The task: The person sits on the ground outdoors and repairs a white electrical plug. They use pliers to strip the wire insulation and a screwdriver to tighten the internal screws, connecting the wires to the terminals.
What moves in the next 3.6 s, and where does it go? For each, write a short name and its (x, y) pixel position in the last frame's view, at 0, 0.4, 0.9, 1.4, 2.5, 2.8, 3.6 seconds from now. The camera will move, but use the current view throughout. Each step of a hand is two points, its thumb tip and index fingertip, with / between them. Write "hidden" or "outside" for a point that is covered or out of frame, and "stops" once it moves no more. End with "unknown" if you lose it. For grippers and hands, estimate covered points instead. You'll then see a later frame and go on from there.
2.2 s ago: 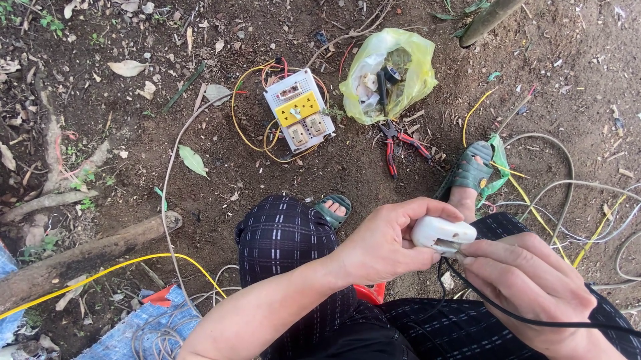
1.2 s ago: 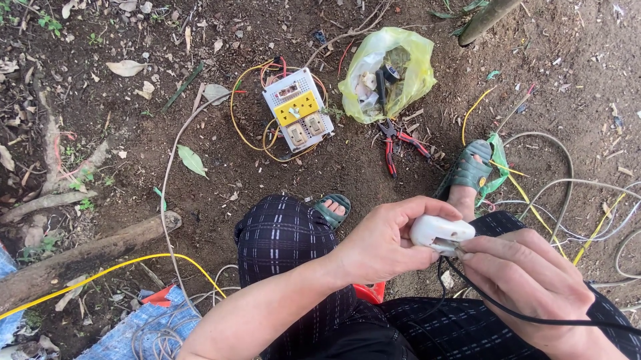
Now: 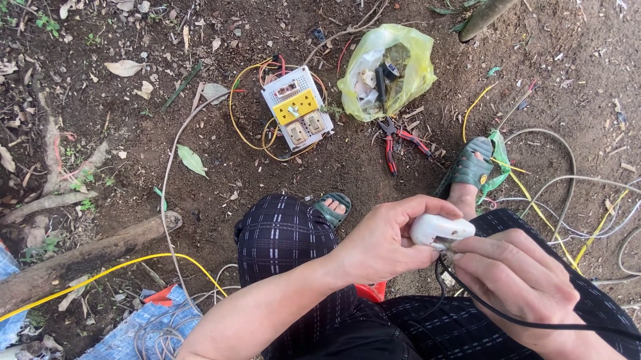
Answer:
white electrical plug: (442, 231) (441, 233) (442, 234) (442, 235) (438, 237) (393, 244) (274, 145)
small flat metal tool: (447, 248) (446, 250) (452, 252) (453, 254) (483, 254) (473, 232) (394, 215)
left hand: (431, 254)/(454, 220) (430, 257)/(454, 222) (428, 257)/(454, 223) (428, 257)/(456, 224) (421, 261)/(442, 218) (385, 271)/(395, 224) (275, 154)/(264, 140)
right hand: (456, 265)/(457, 258) (456, 263)/(458, 260) (463, 275)/(465, 267) (460, 274)/(464, 267) (499, 266)/(504, 263) (499, 250)/(493, 235) (415, 228)/(406, 215)

